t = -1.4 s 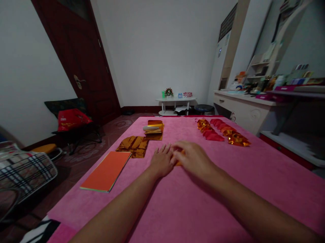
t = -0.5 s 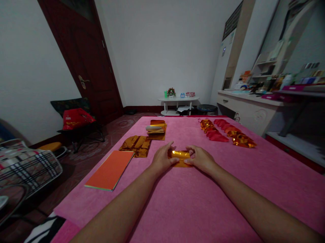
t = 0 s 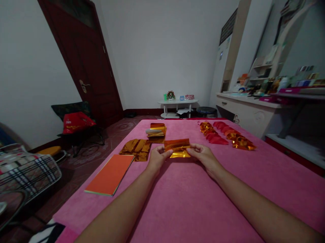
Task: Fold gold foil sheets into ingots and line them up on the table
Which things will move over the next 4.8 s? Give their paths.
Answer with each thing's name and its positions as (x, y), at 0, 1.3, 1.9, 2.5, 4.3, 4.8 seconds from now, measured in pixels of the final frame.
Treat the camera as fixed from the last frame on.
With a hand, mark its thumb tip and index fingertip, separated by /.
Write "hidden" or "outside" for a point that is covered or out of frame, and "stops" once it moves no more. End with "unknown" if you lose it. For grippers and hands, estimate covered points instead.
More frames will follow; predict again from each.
gold foil sheet with white backing: (177, 148) (181, 149) (181, 158) (185, 155) (180, 151) (186, 145)
left hand: (175, 150)/(173, 149) (173, 146)/(174, 160) (162, 142)/(174, 151) (177, 149)/(176, 150) unknown
right hand: (187, 150)/(186, 147) (189, 147)/(191, 153) (193, 151)/(189, 152) (196, 147)/(192, 145) (190, 151)/(189, 152) (194, 147)/(191, 147)

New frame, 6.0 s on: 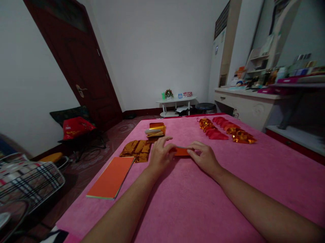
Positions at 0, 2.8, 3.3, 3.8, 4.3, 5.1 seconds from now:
left hand: (175, 152)/(176, 149) (178, 160)/(173, 152) (177, 161)/(173, 161) (179, 151)/(178, 146) (174, 148)/(174, 146) (171, 145)/(164, 143)
right hand: (190, 151)/(186, 151) (191, 163)/(189, 167) (194, 158)/(190, 159) (193, 146)/(190, 147) (190, 148)/(188, 148) (191, 145)/(196, 136)

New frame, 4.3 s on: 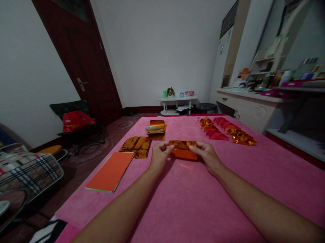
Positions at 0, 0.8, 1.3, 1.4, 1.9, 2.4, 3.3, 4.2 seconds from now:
left hand: (174, 146)/(174, 144) (172, 143)/(164, 140) (174, 147)/(173, 143) (175, 148)/(175, 144) (172, 147)/(172, 141) (180, 155)/(179, 143) (176, 146)/(177, 148) (175, 148)/(175, 148)
right hand: (190, 147)/(189, 147) (191, 144)/(197, 135) (189, 145)/(189, 139) (190, 145)/(190, 138) (192, 146)/(189, 142) (187, 153)/(184, 144) (188, 146)/(185, 145) (189, 147)/(189, 142)

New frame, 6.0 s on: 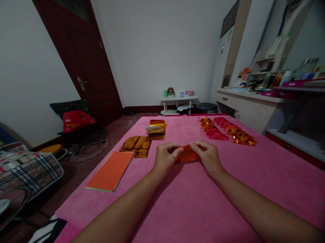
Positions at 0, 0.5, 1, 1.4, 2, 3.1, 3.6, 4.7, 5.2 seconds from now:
gold foil sheet with white backing: (187, 154) (187, 152) (185, 160) (184, 163) (185, 154) (185, 154) (183, 154) (185, 162) (179, 164)
left hand: (182, 149)/(183, 148) (178, 144)/(178, 146) (174, 151)/(171, 157) (171, 153)/(171, 157) (175, 148)/(173, 151) (174, 148)/(175, 148) (173, 146)/(172, 147) (172, 156)/(177, 157) (172, 156)/(175, 156)
right hand: (191, 145)/(189, 147) (196, 141)/(195, 140) (191, 151)/(194, 156) (192, 154)/(194, 159) (193, 144)/(193, 146) (192, 144)/(192, 147) (192, 144)/(191, 147) (193, 155)/(193, 154) (182, 161)/(174, 159)

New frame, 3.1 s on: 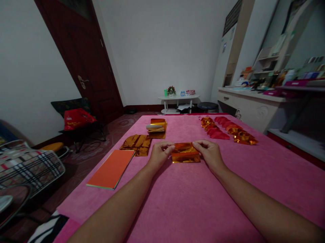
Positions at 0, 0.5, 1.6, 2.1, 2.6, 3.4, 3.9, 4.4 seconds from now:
gold foil sheet with white backing: (185, 153) (184, 153) (186, 160) (179, 163) (190, 162) (187, 161) stops
left hand: (175, 146)/(176, 147) (174, 145)/(173, 146) (173, 155)/(177, 156) (173, 155)/(176, 155) (190, 161)/(190, 159) (191, 182)/(187, 158) (192, 183)/(182, 159) (183, 159)/(180, 157)
right hand: (193, 143)/(193, 146) (193, 143)/(192, 146) (193, 153)/(194, 153) (182, 160)/(174, 157) (192, 167)/(191, 154) (170, 167)/(174, 149) (182, 167)/(188, 152) (190, 159)/(191, 155)

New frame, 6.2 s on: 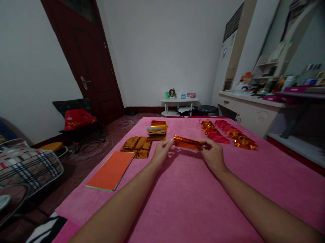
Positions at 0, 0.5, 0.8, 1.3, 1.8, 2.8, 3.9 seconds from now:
gold foil sheet with white backing: (188, 143) (189, 144) (186, 143) (180, 151) (183, 163) (187, 151) (184, 161)
left hand: (172, 139)/(176, 144) (178, 143)/(175, 140) (178, 143)/(177, 139) (176, 144)/(175, 138) (181, 147)/(184, 147) (183, 144)/(177, 136) (169, 162)/(181, 163)
right hand: (199, 146)/(197, 144) (203, 145)/(199, 145) (199, 148)/(194, 149) (187, 160)/(181, 152) (189, 148)/(188, 146) (193, 142)/(195, 136) (204, 174)/(190, 164)

